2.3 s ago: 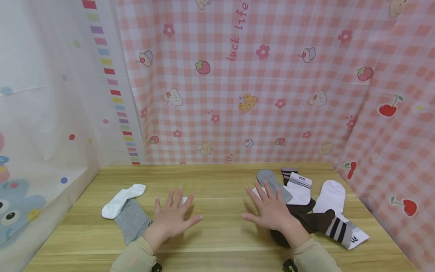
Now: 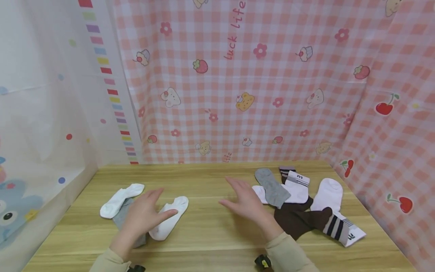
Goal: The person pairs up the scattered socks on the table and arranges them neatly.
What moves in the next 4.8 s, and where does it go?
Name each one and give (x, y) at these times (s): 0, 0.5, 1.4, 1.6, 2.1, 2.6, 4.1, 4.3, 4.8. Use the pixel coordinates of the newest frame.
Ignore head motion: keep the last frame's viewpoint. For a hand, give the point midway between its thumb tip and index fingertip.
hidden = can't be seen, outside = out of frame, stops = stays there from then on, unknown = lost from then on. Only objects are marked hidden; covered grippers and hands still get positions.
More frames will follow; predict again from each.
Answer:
white ankle sock: (169, 219) (169, 219) (169, 219) (169, 219) (169, 219) (169, 219) (174, 219) (174, 219) (176, 214)
left hand: (172, 196) (165, 197) (159, 206) (159, 208) (160, 214) (160, 218) (160, 221) (160, 220) (160, 211)
right hand: (222, 186) (217, 186) (201, 188) (199, 189) (192, 189) (186, 193) (184, 201) (186, 203) (190, 199)

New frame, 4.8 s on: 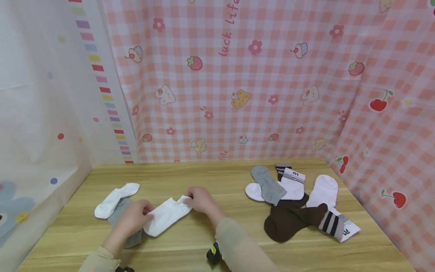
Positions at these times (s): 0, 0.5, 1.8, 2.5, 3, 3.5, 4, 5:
white ankle sock: (167, 215) (171, 207) (200, 187) (211, 185) (212, 181) (211, 179) (211, 180) (211, 183)
left hand: (155, 211) (158, 202) (184, 179) (197, 175) (199, 172) (198, 170) (196, 173) (195, 176)
right hand: (186, 198) (191, 191) (218, 178) (228, 178) (229, 175) (227, 174) (227, 176) (229, 177)

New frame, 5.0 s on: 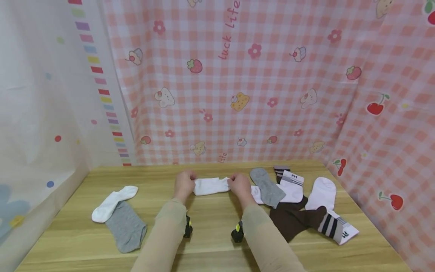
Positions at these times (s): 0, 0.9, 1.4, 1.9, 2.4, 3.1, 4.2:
left hand: (194, 178) (195, 177) (189, 175) (180, 172) (176, 172) (159, 175) (135, 189)
right hand: (228, 179) (225, 171) (217, 170) (211, 169) (205, 171) (194, 176) (185, 184)

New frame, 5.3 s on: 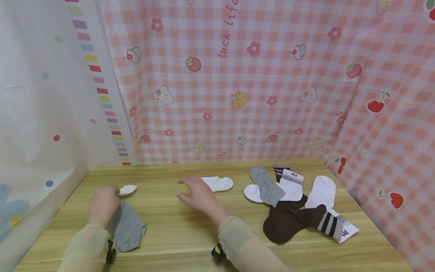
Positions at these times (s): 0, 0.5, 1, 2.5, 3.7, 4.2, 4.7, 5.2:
white ankle sock: (124, 191) (129, 184) (147, 185) (166, 206) (161, 208) (161, 208) (162, 207) (164, 197)
left hand: (121, 192) (128, 183) (148, 185) (166, 203) (146, 206) (144, 209) (145, 207) (146, 194)
right hand: (179, 186) (177, 186) (177, 184) (179, 188) (182, 198) (183, 205) (185, 203) (188, 194)

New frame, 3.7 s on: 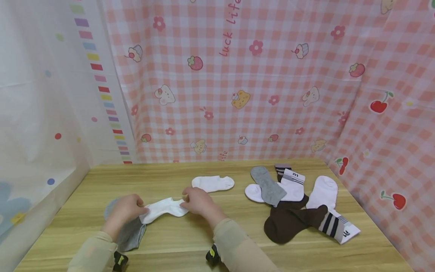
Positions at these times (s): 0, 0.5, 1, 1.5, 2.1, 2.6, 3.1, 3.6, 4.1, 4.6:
white ankle sock: (163, 208) (163, 208) (163, 209) (166, 199) (169, 192) (176, 184) (183, 177) (191, 174) (199, 174) (207, 175)
left hand: (147, 205) (145, 208) (146, 205) (147, 193) (151, 185) (158, 178) (165, 171) (172, 167) (180, 168) (189, 169)
right hand: (183, 197) (184, 204) (186, 202) (189, 193) (191, 188) (198, 180) (204, 172) (212, 169) (219, 168) (226, 170)

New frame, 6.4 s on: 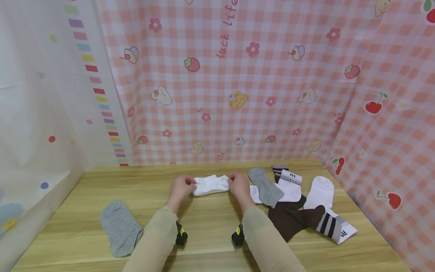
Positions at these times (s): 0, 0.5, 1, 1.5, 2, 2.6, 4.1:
left hand: (195, 183) (193, 185) (194, 183) (194, 183) (193, 179) (192, 179) (180, 175)
right hand: (227, 178) (227, 179) (228, 179) (230, 179) (230, 177) (226, 173) (211, 173)

